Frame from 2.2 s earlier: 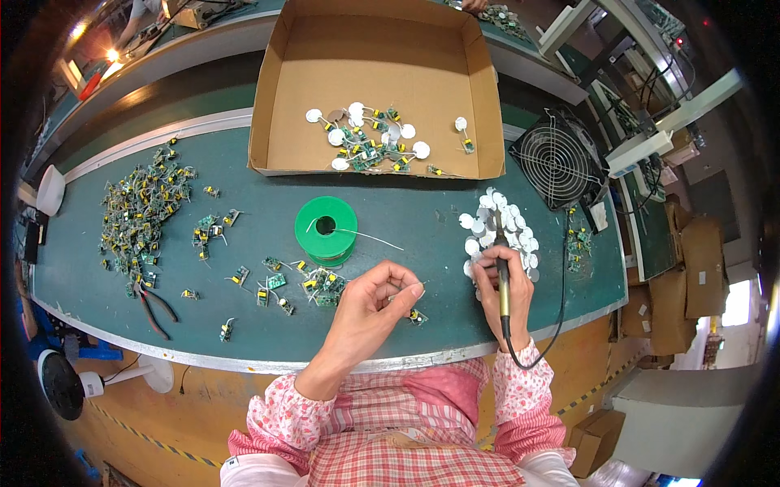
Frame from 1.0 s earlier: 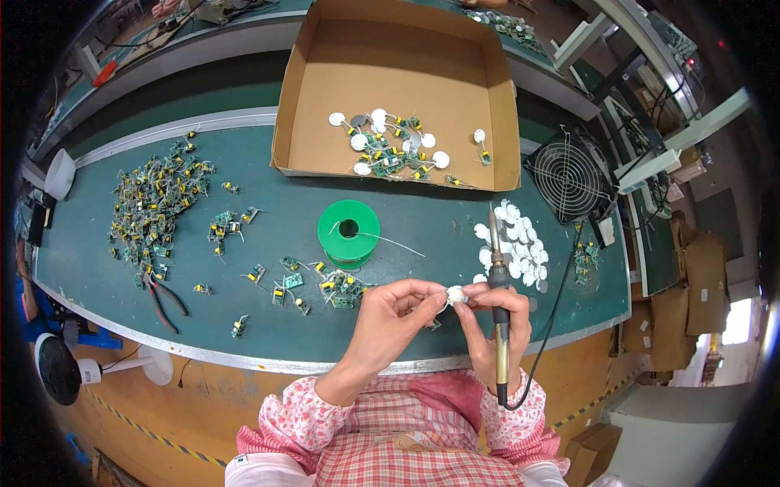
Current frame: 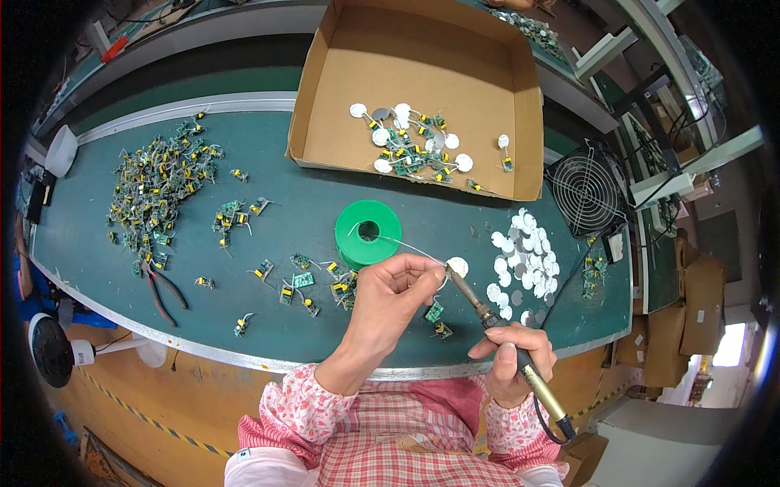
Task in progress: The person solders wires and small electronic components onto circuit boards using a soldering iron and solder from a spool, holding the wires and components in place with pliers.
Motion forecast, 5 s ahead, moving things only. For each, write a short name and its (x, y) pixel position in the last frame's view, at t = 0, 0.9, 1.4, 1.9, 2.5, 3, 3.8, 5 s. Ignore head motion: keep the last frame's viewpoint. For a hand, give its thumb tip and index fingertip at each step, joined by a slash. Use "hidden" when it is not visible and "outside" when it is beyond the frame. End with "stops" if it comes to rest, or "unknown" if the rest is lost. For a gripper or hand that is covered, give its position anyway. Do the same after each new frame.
soldering iron: (507, 341) (509, 302) (508, 314) (506, 318) (521, 340) (510, 336) (524, 307) (363, 233)
green spool of solder wire: (368, 234) (368, 234) (368, 234) (368, 234) (368, 234) (368, 234) hidden (377, 214)
small green circuit board with wires: hidden (432, 303) (426, 317) (425, 319) (411, 277) (410, 275) (400, 217) hidden
white round LED disc: (457, 267) (468, 296) (467, 311) (465, 314) (447, 260) (445, 254) (458, 188) hidden
left hand: (438, 271)/(441, 268) (457, 304)/(456, 300) (454, 323)/(453, 318) (450, 323)/(447, 316) (441, 275)/(440, 271) (437, 270)/(439, 267) (432, 226)/(421, 199) (341, 263)/(345, 241)
right hand: (495, 339)/(496, 329) (478, 300)/(499, 281) (478, 313)/(498, 296) (475, 317)/(492, 299) (522, 335)/(519, 325) (509, 334)/(505, 324) (501, 303)/(505, 290) (367, 250)/(357, 234)

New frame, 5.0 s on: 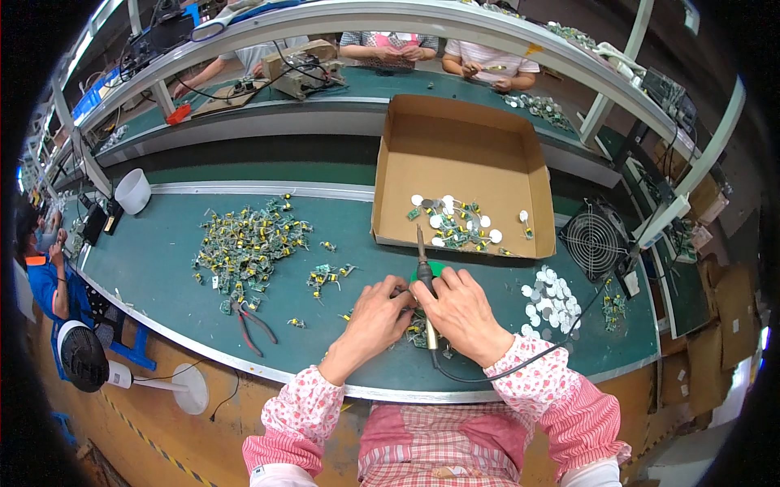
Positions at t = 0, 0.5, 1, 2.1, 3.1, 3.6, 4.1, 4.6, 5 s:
soldering iron: (427, 287) (548, 247) (598, 270) (618, 305) (474, 292) (581, 345) (568, 376) (567, 381) (577, 390)
green spool of solder wire: (436, 273) (488, 265) (544, 266) (575, 294) (434, 277) (431, 278) stops
small green circuit board with wires: (481, 345) (481, 345) (481, 345) (481, 345) (481, 345) (481, 345) (468, 338) (538, 379) (548, 377)
left hand: (407, 314)/(410, 298) (433, 327)/(437, 320) (492, 365)/(489, 318) (393, 404)/(370, 391) (437, 303)/(444, 247) (435, 295)/(438, 261) (466, 339)/(465, 329) (521, 374)/(527, 367) (534, 382)/(536, 371)
right hand: (430, 300)/(423, 288) (515, 260)/(526, 241) (568, 275)/(584, 259) (591, 295)/(606, 288) (463, 298)/(471, 292) (573, 350)/(574, 343) (556, 371)/(562, 366) (536, 383)/(556, 372) (550, 386)/(567, 379)

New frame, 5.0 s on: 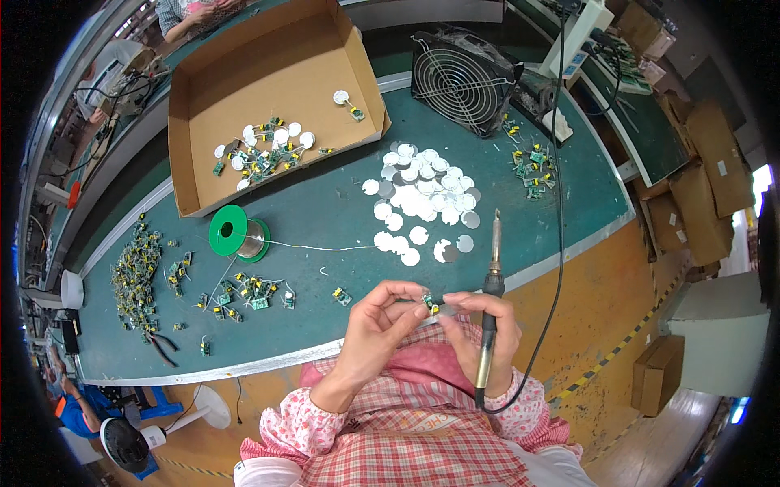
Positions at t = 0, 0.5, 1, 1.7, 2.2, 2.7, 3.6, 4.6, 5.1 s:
soldering iron: (490, 310) (494, 313) (493, 310) (441, 243) (472, 269) (483, 291) (483, 316) (470, 315) (462, 315)
white round LED disc: (400, 245) (400, 245) (400, 245) (400, 245) (418, 283) (429, 298) (407, 259) stops
left hand: (420, 309)/(421, 292) (428, 322)/(429, 307) (430, 322)/(426, 305) (401, 311)/(399, 301) (398, 291)/(398, 290) (419, 301)/(416, 294) (396, 263)/(401, 257) stops
right hand: (445, 311)/(463, 300) (456, 322)/(472, 311) (447, 312)/(470, 300) (421, 254)/(428, 238) (426, 281)/(449, 262) (437, 297)/(457, 283) (487, 322)/(483, 299) (470, 318)/(471, 298) (460, 315)/(462, 297)

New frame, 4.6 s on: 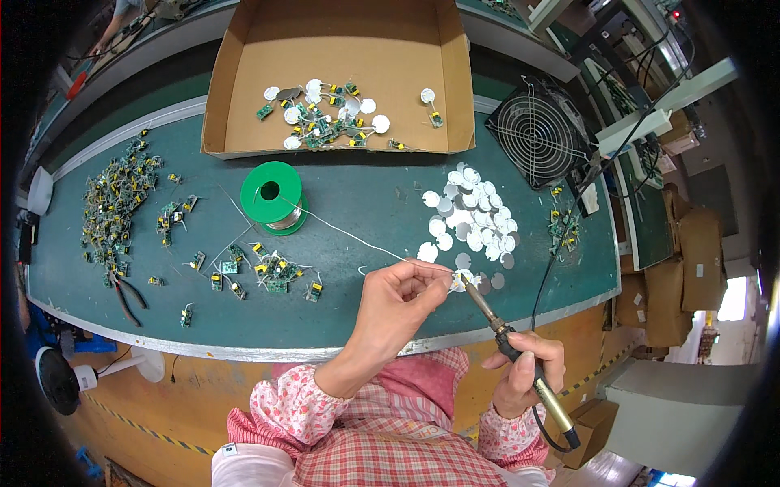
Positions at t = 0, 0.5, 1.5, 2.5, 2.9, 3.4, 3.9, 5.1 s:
soldering iron: (516, 349) (509, 349) (502, 307) (492, 312) (529, 337) (512, 345) (489, 354) (562, 255)
small green circuit board with wires: hidden hidden (431, 310) (428, 315) (414, 278) (418, 277) (411, 278) hidden
white round LED disc: (462, 280) (464, 282) (471, 307) (463, 317) (450, 267) (454, 260) (445, 261) hidden
left hand: (446, 281)/(448, 275) (446, 280)/(449, 274) (453, 310)/(449, 313) (447, 324)/(447, 316) (441, 284)/(440, 277) (446, 278)/(446, 270) (440, 277)/(439, 273) (368, 317)/(366, 296)
right hand: (519, 352)/(515, 335) (511, 348)/(508, 332) (474, 309)/(494, 286) (466, 317)/(475, 291) (522, 335)/(529, 321) (516, 350)/(517, 339) (482, 357)/(492, 344) (557, 249)/(559, 244)

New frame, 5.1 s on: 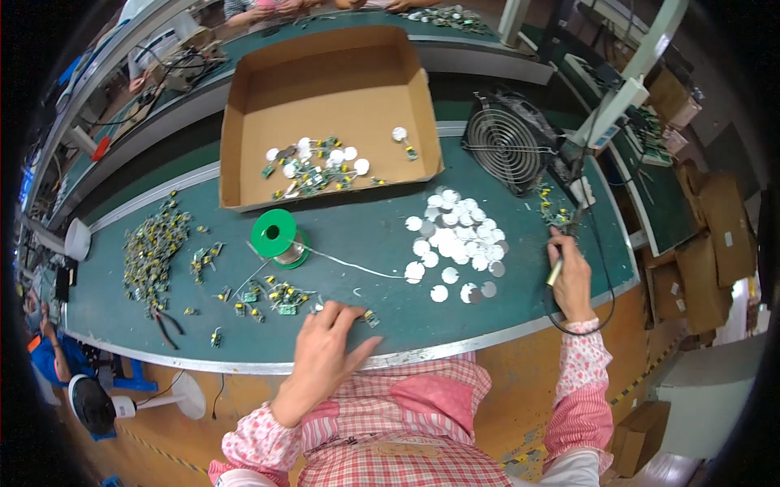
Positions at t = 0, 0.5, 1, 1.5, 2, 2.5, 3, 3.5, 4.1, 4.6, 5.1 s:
soldering iron: (559, 253) (485, 330) (497, 333) (487, 338) (488, 287) (497, 301) (503, 333) (504, 333) (521, 320) (490, 345) (484, 343)
small green circuit board with wires: (370, 319) (414, 326) (431, 333) (430, 344) (407, 325) hidden hidden hidden hidden hidden hidden
white round LED disc: (439, 293) (439, 293) (439, 293) (439, 293) (439, 293) (453, 291) (448, 322) (452, 316) (437, 294) (433, 284) (433, 283)
left hand: (366, 334)/(361, 314) (404, 339)/(408, 315) (424, 344)/(423, 320) (424, 351)/(425, 331) (413, 332)/(416, 314) (414, 324)/(413, 320) (433, 326)/(430, 325) (439, 322)/(440, 315) (425, 299)/(429, 294) (421, 290)/(424, 289) (423, 289)/(426, 287)
right hand: (553, 249)/(554, 244) (449, 335)/(463, 322) (450, 327)/(478, 309) (442, 341)/(465, 334) (458, 290)/(473, 290) (465, 292)/(475, 294) (463, 321)/(483, 325) (466, 318)/(487, 325) (509, 333)/(509, 298) (493, 346)/(495, 335) (479, 339)/(483, 334)

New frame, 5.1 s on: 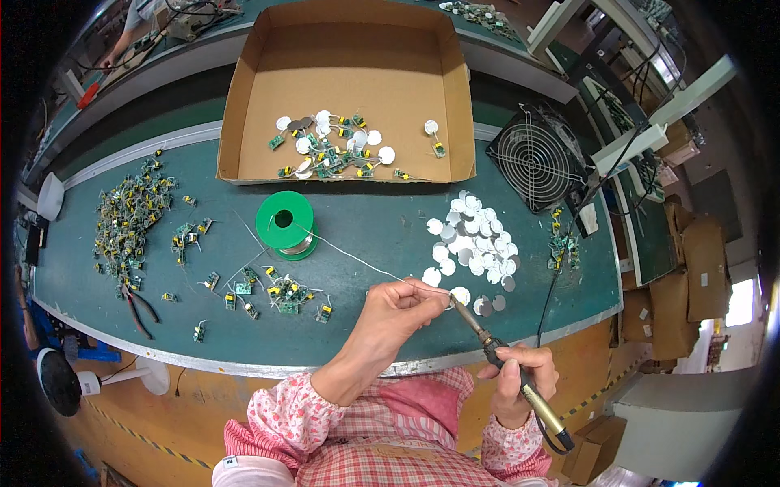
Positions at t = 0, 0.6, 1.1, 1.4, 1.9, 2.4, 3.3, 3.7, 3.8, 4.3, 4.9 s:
soldering iron: (505, 360) (531, 343) (502, 327) (503, 334) (496, 335) (516, 363) (493, 366) (508, 366) (506, 366) (495, 362) (534, 360)
small green circuit board with wires: hidden hidden (429, 325) (431, 334) (431, 334) (414, 295) (413, 298) (411, 301) (411, 299) (413, 294) (424, 274)
white round LED disc: (459, 296) (458, 302) (467, 322) (468, 333) (465, 336) (448, 284) (446, 287) (446, 289) (446, 287) (447, 282) (458, 273)
left hand: (445, 299)/(446, 297) (442, 303)/(445, 302) (451, 329)/(449, 330) (451, 339)/(445, 337) (447, 339)/(446, 328) (439, 298)/(436, 294) (440, 298)/(438, 297) (439, 301)/(438, 297) (439, 300)/(437, 296) (441, 295)/(437, 291) (450, 275)/(444, 249)
right hand: (501, 356)/(503, 351) (510, 336)/(517, 322) (474, 323)/(491, 311) (473, 334)/(491, 322) (471, 331)/(485, 317) (519, 366)/(517, 355) (489, 371)/(492, 358) (505, 368)/(507, 358) (503, 367)/(505, 357) (492, 368)/(495, 353) (535, 357)/(532, 346)

